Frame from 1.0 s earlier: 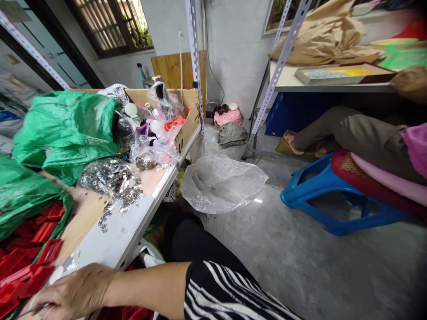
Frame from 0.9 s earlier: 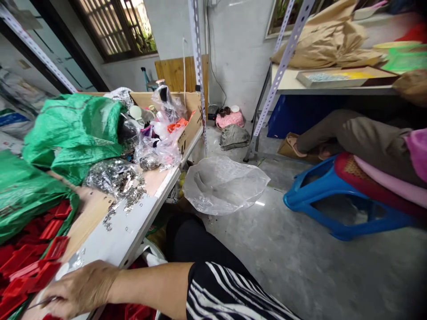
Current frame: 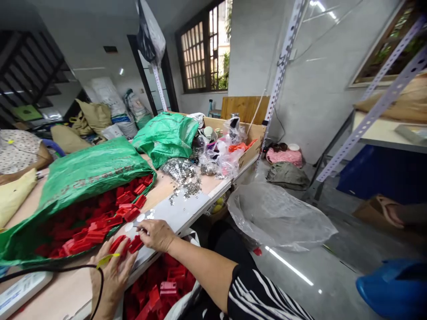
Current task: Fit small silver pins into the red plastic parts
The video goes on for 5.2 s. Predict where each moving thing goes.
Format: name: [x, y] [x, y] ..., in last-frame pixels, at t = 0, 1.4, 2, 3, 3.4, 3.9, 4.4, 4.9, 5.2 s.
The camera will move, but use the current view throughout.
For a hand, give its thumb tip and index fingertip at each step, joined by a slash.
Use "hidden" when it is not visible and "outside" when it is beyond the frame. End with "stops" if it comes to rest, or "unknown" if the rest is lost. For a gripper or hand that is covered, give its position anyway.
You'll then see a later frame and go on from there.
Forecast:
small yellow-handled screwdriver: [141, 228] [174, 196] [177, 200] hidden hidden hidden hidden hidden hidden
bunch of small silver pins: [175, 194] [175, 194] [177, 190] [176, 198] [176, 201] stops
right hand: [140, 234]/[135, 232] [174, 202]/[173, 200] [177, 206]/[175, 204] [171, 204]/[170, 206] [176, 192]/[172, 193] [181, 196]/[178, 198] [184, 201]/[180, 200] [185, 201]/[184, 201] [185, 200]/[185, 200]

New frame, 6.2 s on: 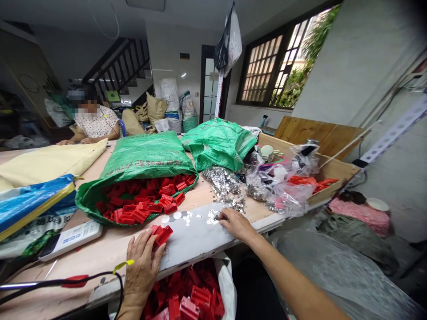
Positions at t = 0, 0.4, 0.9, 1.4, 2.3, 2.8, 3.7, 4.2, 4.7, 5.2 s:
right hand: [224, 221]/[221, 220] [225, 218]/[222, 217] [221, 222]/[218, 219] [224, 219]/[219, 220] [208, 226]/[203, 222] [243, 211]/[236, 204] [227, 216]/[221, 211] [221, 221]/[213, 216] [222, 222]/[217, 220] [220, 220]/[216, 222]

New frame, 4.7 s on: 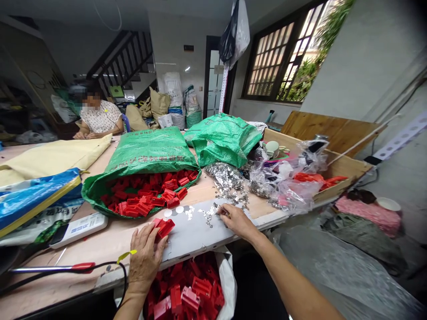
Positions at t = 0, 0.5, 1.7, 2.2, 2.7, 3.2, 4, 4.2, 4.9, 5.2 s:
right hand: [224, 217]/[219, 215] [222, 216]/[219, 218] [223, 221]/[222, 222] [222, 218]/[219, 219] [226, 211]/[223, 211] [230, 217]/[226, 216] [233, 217]/[228, 214] [235, 215]/[229, 212] [233, 213]/[231, 214] [236, 210]/[234, 213]

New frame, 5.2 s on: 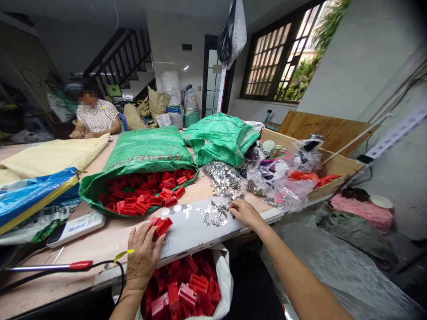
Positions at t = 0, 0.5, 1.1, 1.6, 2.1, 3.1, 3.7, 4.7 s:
right hand: [233, 209]/[231, 211] [236, 216]/[232, 216] [229, 212]/[229, 213] [226, 212]/[224, 214] [226, 210]/[226, 212] [226, 211]/[224, 213] [232, 211]/[229, 211] [224, 202]/[222, 205]

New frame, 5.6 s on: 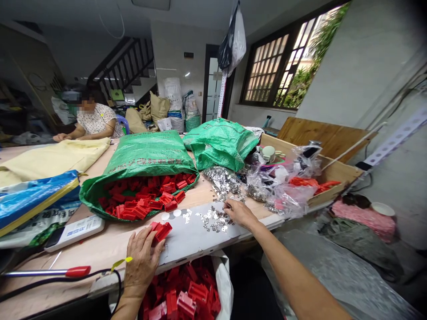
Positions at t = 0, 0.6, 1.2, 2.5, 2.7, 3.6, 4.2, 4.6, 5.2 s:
red plastic part: hidden hidden hidden hidden hidden hidden hidden [157, 234] [182, 255]
left hand: [162, 242]/[157, 229] [162, 242]/[157, 230] [162, 241]/[157, 230] [162, 240]/[158, 231] [163, 240]/[158, 230] [163, 241]/[158, 230] [162, 241]/[159, 229] [162, 239]/[159, 228] [181, 269]/[179, 254]
right hand: [228, 209]/[226, 210] [225, 211]/[223, 210] [223, 215]/[222, 215] [217, 208]/[217, 210] [217, 208]/[216, 209] [217, 204]/[215, 205] [216, 204]/[214, 204] [216, 201]/[216, 202] [214, 237]/[214, 237]

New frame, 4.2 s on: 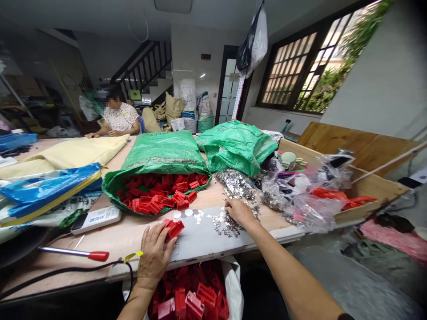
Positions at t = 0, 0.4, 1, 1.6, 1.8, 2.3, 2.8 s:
red plastic part: hidden [169, 231] [194, 256] [196, 269] [194, 270] [188, 264] [188, 274]
small yellow-handled screwdriver: hidden hidden [241, 240] [221, 253] [218, 253] [213, 264] [210, 268]
small silver pin: hidden hidden [227, 242] [199, 255] [196, 255] [198, 261] [193, 263]
left hand: [173, 239]/[170, 227] [173, 237]/[171, 226] [192, 270]/[190, 254] [200, 285]/[197, 259] [202, 283]/[196, 260] [192, 273]/[186, 258] [193, 282]/[189, 265]
right hand: [228, 208]/[226, 209] [229, 206]/[228, 206] [227, 242]/[226, 242] [204, 256]/[205, 257] [202, 256]/[204, 257] [203, 260]/[198, 263] [198, 263]/[192, 266]

